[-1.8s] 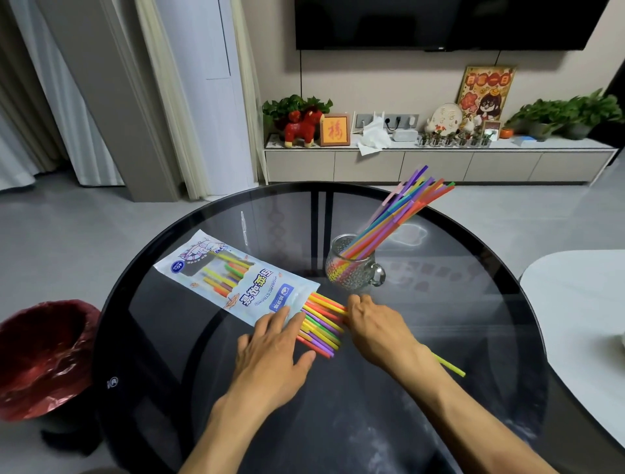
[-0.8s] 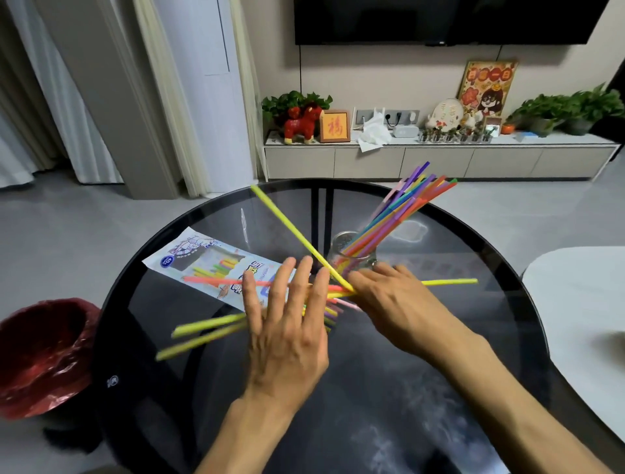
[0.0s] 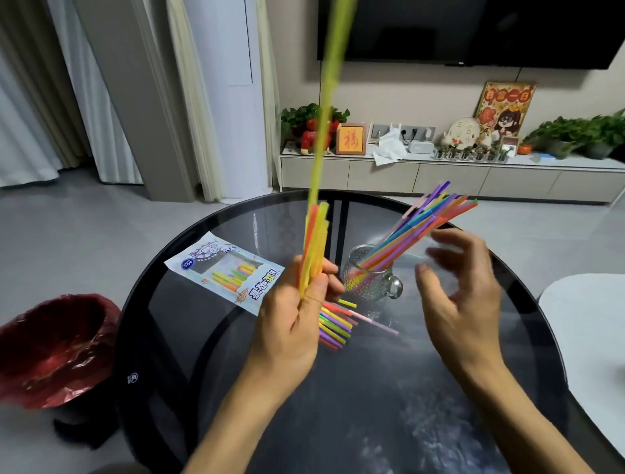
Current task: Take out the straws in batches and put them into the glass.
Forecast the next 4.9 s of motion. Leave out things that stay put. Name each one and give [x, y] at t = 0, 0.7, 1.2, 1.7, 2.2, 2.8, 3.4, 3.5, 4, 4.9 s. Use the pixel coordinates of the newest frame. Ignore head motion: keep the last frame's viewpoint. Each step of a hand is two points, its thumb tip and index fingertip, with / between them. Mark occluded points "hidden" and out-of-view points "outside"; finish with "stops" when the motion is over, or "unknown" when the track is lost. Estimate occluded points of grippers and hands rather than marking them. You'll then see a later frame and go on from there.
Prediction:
light blue plastic straw package: [232, 275] [232, 275] [232, 275] [232, 275] [232, 275] [232, 275] [253, 285] [258, 285] [262, 288] [243, 280]
bunch of mostly yellow straws: [312, 254] [318, 290] [355, 305] [352, 311] [400, 230] [386, 228] [412, 237] stops
bunch of pink, orange and yellow straws: hidden hidden hidden hidden hidden hidden hidden [330, 329] [346, 318] [336, 286]
left hand: [318, 276]/[334, 276] [341, 318]/[356, 312] [349, 365]/[374, 370] [345, 371]/[372, 378] [326, 319]/[329, 297] [309, 310]/[323, 299] [320, 342]/[321, 307] [317, 344]/[320, 309] [319, 344]/[320, 306] [335, 327]/[352, 272]
right hand: [422, 264]/[426, 238] [357, 317]/[344, 273] [349, 330]/[341, 330] [338, 343]/[324, 332] [407, 232]/[402, 229] [392, 229]/[391, 235] [349, 325]/[361, 318] [338, 326]/[350, 320] [368, 330]/[373, 325] [390, 342]/[378, 346]

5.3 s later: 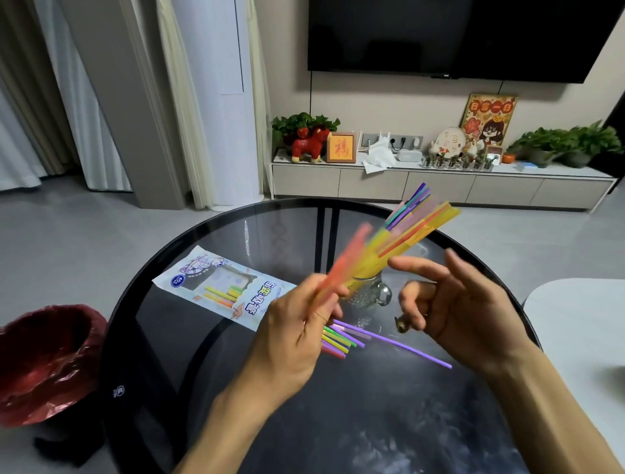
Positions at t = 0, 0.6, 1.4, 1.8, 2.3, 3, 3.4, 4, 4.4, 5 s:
light blue plastic straw package: [229, 288] [229, 288] [229, 288] [229, 288] [229, 288] [229, 288] [229, 288] [236, 289] [238, 292] [241, 295]
bunch of pink, orange and yellow straws: [334, 276] [339, 296] [331, 331] [337, 333] [351, 309] [403, 227] [393, 235] stops
bunch of purple, green and orange straws: hidden hidden hidden hidden hidden hidden hidden [362, 328] [396, 296] [327, 318]
left hand: [328, 301]/[349, 296] [346, 339]/[358, 346] [346, 404]/[367, 406] [334, 417]/[345, 417] [347, 374]/[357, 368] [314, 325]/[315, 327] [311, 321]/[312, 327] [305, 346]/[301, 312] [305, 348]/[301, 315] [312, 351]/[307, 314]
right hand: [433, 263]/[380, 270] [345, 305]/[327, 289] [325, 348]/[319, 343] [328, 349]/[319, 341] [339, 311]/[337, 307] [398, 221]/[395, 222] [390, 234]/[386, 247] [391, 339]/[391, 333] [423, 305]/[420, 308] [337, 325]/[354, 323]

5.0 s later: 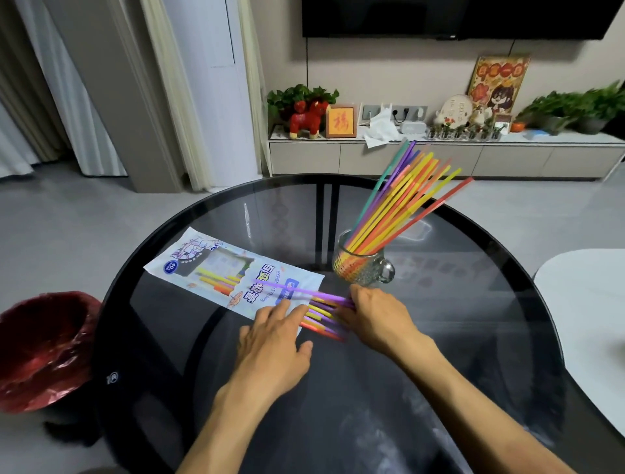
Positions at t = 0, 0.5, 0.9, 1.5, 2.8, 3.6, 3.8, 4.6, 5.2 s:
light blue plastic straw package: [233, 277] [222, 267] [215, 264] [215, 264] [215, 264] [215, 264] [217, 267] [225, 275] [229, 276]
bunch of purple, green and orange straws: [327, 298] [417, 229] [315, 281] [311, 253] [414, 184] [401, 216] [409, 222] stops
bunch of purple, blue, pink and yellow straws: hidden hidden hidden hidden hidden hidden [333, 297] [406, 291] [333, 310]
left hand: [312, 333]/[305, 294] [310, 317]/[293, 281] [308, 303]/[325, 253] [314, 294]/[329, 292] [305, 296]/[319, 289] [305, 296]/[312, 289] [308, 317]/[302, 289] [307, 329]/[301, 301] [308, 333]/[312, 301]
right hand: [338, 305]/[355, 303] [452, 267]/[453, 284] [354, 317]/[359, 339] [364, 259]/[352, 245] [394, 184]/[389, 187] [376, 232]/[393, 257] [373, 310]/[377, 300] [460, 307]/[456, 312] [330, 316]/[347, 303]

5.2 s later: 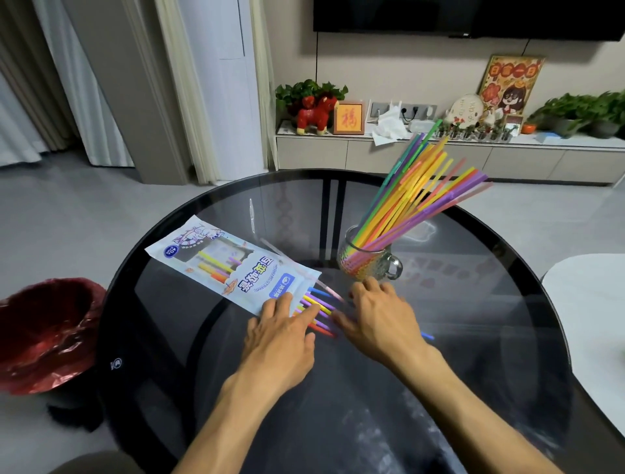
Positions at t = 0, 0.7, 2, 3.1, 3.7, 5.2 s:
bunch of purple, blue, pink and yellow straws: [337, 305] [342, 306] [307, 304] [347, 266] [345, 287] [401, 201]
left hand: [312, 326]/[316, 295] [313, 328]/[314, 294] [318, 325]/[339, 277] [349, 304]/[365, 293] [338, 366]/[374, 364] [316, 322]/[305, 283]
right hand: [335, 311]/[351, 299] [357, 313]/[352, 309] [354, 302]/[347, 300] [336, 284]/[335, 237] [332, 299]/[324, 291] [398, 198]/[397, 213]

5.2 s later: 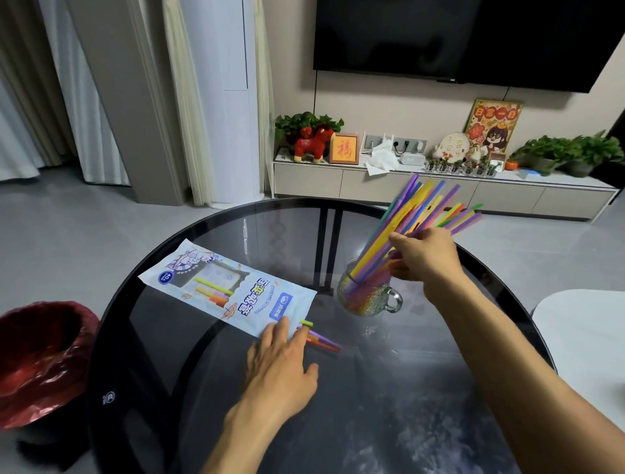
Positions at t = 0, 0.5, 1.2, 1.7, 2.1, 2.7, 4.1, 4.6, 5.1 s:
light blue plastic straw package: [229, 289] [242, 297] [277, 301] [236, 284] [246, 274] stops
small bunch of red, purple and yellow straws: [311, 336] [311, 336] [296, 341] [344, 345] [349, 317] [346, 289] [413, 221] [417, 242] [412, 243]
left hand: [316, 355]/[306, 315] [309, 340]/[300, 323] [307, 340]/[301, 349] [264, 329]/[268, 337] [280, 333]/[279, 285] [342, 323]/[369, 321] [314, 332]/[329, 315] [386, 288]/[358, 240] [396, 293]/[378, 262]
right hand: [397, 234]/[396, 248] [360, 318]/[381, 342] [330, 406]/[327, 380] [388, 374]/[396, 382] [370, 357]/[379, 371] [374, 318]/[360, 273] [401, 214]/[402, 230] [407, 241]/[424, 259] [370, 267]/[383, 253]

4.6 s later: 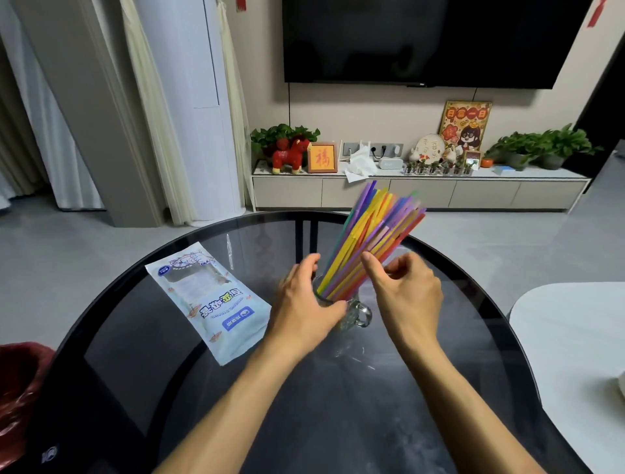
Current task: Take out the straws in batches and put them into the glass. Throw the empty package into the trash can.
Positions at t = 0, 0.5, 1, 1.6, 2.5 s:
light blue plastic straw package: [208, 300] [208, 300] [208, 300] [199, 310] outside
left hand: [349, 304]/[319, 255] [363, 308]/[345, 275] [302, 341]/[274, 293] [153, 387]/[157, 377] outside
right hand: [366, 254]/[386, 270] [334, 282]/[349, 266] [331, 338]/[356, 311] [225, 378]/[208, 348] [91, 451]/[108, 416]

